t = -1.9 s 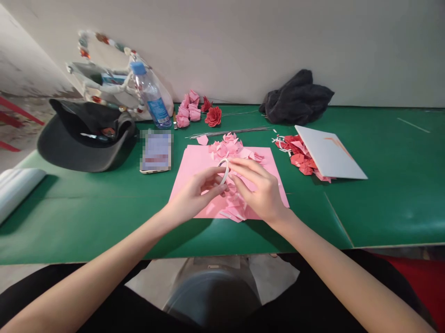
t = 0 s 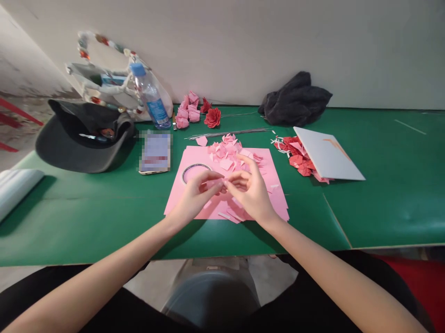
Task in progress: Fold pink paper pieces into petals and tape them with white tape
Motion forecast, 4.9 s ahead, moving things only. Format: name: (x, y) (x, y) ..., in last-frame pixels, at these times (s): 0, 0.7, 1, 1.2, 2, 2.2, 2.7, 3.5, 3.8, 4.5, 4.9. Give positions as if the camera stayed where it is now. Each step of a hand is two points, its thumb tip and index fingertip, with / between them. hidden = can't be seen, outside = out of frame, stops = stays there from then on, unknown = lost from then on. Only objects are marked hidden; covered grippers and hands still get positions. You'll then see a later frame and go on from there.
white tape roll: (197, 176) (197, 176) (197, 176) (197, 176) (197, 176) (197, 176) (197, 176) (197, 176) (198, 176) (222, 174) (219, 174)
pink paper petal: (224, 183) (214, 179) (211, 175) (211, 175) (211, 177) (212, 177) (214, 177) (224, 180) hidden hidden hidden
left hand: (226, 182)/(224, 180) (226, 186)/(219, 191) (221, 181)/(221, 185) (222, 182)/(223, 185) (224, 183)/(227, 181) (225, 184)/(228, 182) (226, 184)/(228, 182) (223, 186)/(219, 175) (205, 185)/(208, 189) (229, 187)/(232, 182) (230, 187)/(231, 184)
right hand: (226, 183)/(236, 156) (228, 185)/(233, 161) (234, 177)/(234, 178) (231, 179)/(231, 178) (231, 178)/(230, 177) (232, 178)/(232, 177) (233, 177)/(233, 177) (234, 179)/(233, 178) (232, 182)/(226, 179) (232, 181)/(225, 176) (233, 182)/(227, 181)

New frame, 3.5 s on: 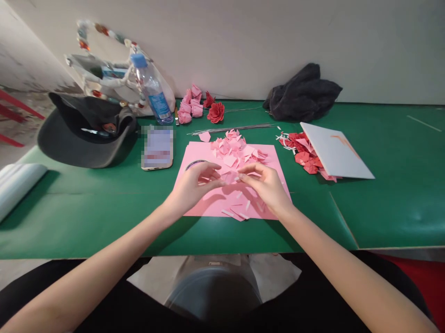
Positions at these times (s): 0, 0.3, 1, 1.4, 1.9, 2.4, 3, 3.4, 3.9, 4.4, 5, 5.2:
white tape roll: (200, 171) (202, 172) (227, 171) (224, 170) (223, 167) (218, 156) (204, 171) stops
pink paper petal: hidden hidden (234, 180) (233, 180) (231, 183) (229, 184) (218, 180) (224, 179) (221, 184) (224, 186) (222, 190) (219, 197)
left hand: (227, 183)/(223, 172) (209, 182)/(211, 186) (234, 184)/(237, 179) (235, 184)/(236, 181) (225, 180)/(231, 179) (212, 166)/(216, 163) (217, 180)/(220, 179) (224, 178)/(226, 183) (226, 176)/(225, 180) (229, 180)/(230, 180) (227, 181)/(228, 185) (227, 188)/(229, 192)
right hand: (239, 176)/(238, 175) (236, 179)/(230, 176) (237, 178)/(230, 172) (239, 178)/(233, 178) (237, 177)/(234, 182) (240, 183)/(231, 190) (227, 189)/(211, 167) (231, 176)/(224, 153) (230, 171)/(231, 173) (231, 171)/(234, 172) (229, 177)/(236, 159) (231, 177)/(228, 178)

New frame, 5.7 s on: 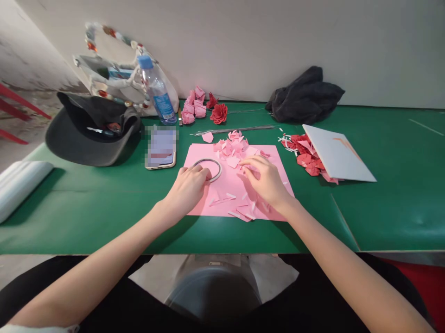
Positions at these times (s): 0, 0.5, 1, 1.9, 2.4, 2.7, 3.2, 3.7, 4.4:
white tape roll: (207, 170) (224, 164) (223, 163) (219, 164) (220, 170) (214, 185) (198, 198) (195, 202) (187, 218)
pink paper petal: (240, 168) (229, 174) (232, 175) (227, 179) (229, 185) (224, 197) hidden hidden (208, 194)
left hand: (206, 180)/(210, 182) (227, 175)/(229, 171) (233, 177)/(236, 174) (223, 175)/(228, 177) (226, 183)/(231, 185) (218, 196)/(226, 196) (198, 204)/(209, 203) (213, 215)/(212, 218) (207, 204)/(211, 200)
right hand: (246, 169)/(237, 167) (234, 178)/(222, 169) (239, 173)/(228, 163) (229, 181)/(231, 178) (237, 184)/(230, 191) (231, 193)/(225, 201) (213, 226)/(204, 237) (251, 169)/(234, 149) (212, 193)/(207, 165)

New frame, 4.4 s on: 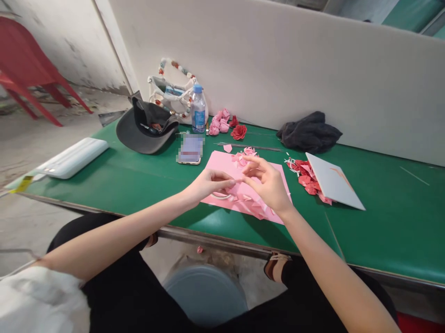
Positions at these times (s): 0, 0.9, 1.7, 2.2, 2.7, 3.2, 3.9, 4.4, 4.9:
white tape roll: (222, 190) (222, 190) (222, 190) (222, 190) (222, 190) (221, 183) (229, 171) (239, 172) (237, 171)
pink paper petal: hidden hidden hidden hidden hidden (249, 173) (236, 178) (246, 170) (243, 175)
left hand: (237, 184)/(236, 185) (235, 180)/(235, 182) (236, 181)/(237, 182) (238, 182)/(238, 185) (238, 183)/(238, 186) (221, 193)/(222, 196) (237, 181)/(237, 172) (241, 187)/(244, 179) (240, 185)/(243, 176)
right hand: (241, 178)/(241, 159) (241, 176)/(241, 175) (240, 177)/(241, 176) (238, 178)/(241, 178) (238, 178)/(239, 170) (250, 176)/(249, 172) (241, 182)/(236, 171) (250, 174)/(251, 158) (247, 178)/(243, 167)

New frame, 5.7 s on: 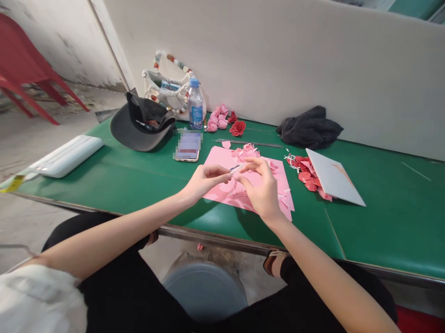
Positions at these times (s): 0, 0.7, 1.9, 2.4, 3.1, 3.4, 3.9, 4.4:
white tape roll: (230, 171) (218, 149) (218, 173) stops
pink paper petal: (236, 176) (246, 170) (232, 178) (228, 172) (230, 174) (231, 174) (231, 177) (228, 180)
left hand: (234, 178)/(235, 177) (219, 154)/(219, 153) (242, 187)/(238, 187) (238, 179)/(235, 183) (240, 182)/(236, 185) (242, 183)/(237, 188) (242, 185)/(238, 187) (241, 185)/(237, 191)
right hand: (240, 175)/(245, 162) (247, 173)/(256, 157) (245, 178)/(248, 162) (245, 174)/(251, 160) (242, 177)/(248, 167) (241, 176)/(247, 167) (241, 178)/(249, 169) (240, 177)/(248, 164)

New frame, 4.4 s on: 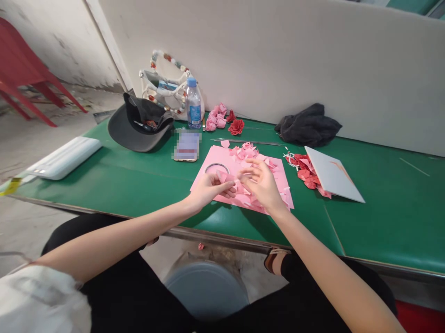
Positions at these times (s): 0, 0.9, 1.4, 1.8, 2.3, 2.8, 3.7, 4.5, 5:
white tape roll: (217, 173) (217, 172) (229, 169) (229, 171) (232, 172) (222, 164) (218, 176) stops
pink paper petal: hidden hidden (237, 177) (240, 177) (238, 184) (269, 165) (243, 175) (223, 171) (225, 174)
left hand: (240, 184)/(236, 190) (217, 183)/(219, 186) (236, 180)/(239, 180) (238, 182)/(239, 184) (235, 179)/(240, 183) (226, 171)/(227, 173) (243, 197)/(242, 184) (235, 175)/(235, 179) (237, 176)/(240, 181)
right hand: (238, 176)/(246, 163) (251, 174)/(250, 168) (241, 180)/(236, 169) (242, 177)/(246, 163) (241, 180)/(242, 176) (268, 163)/(274, 140) (247, 173)/(250, 146) (238, 173)/(250, 150) (239, 173)/(250, 157)

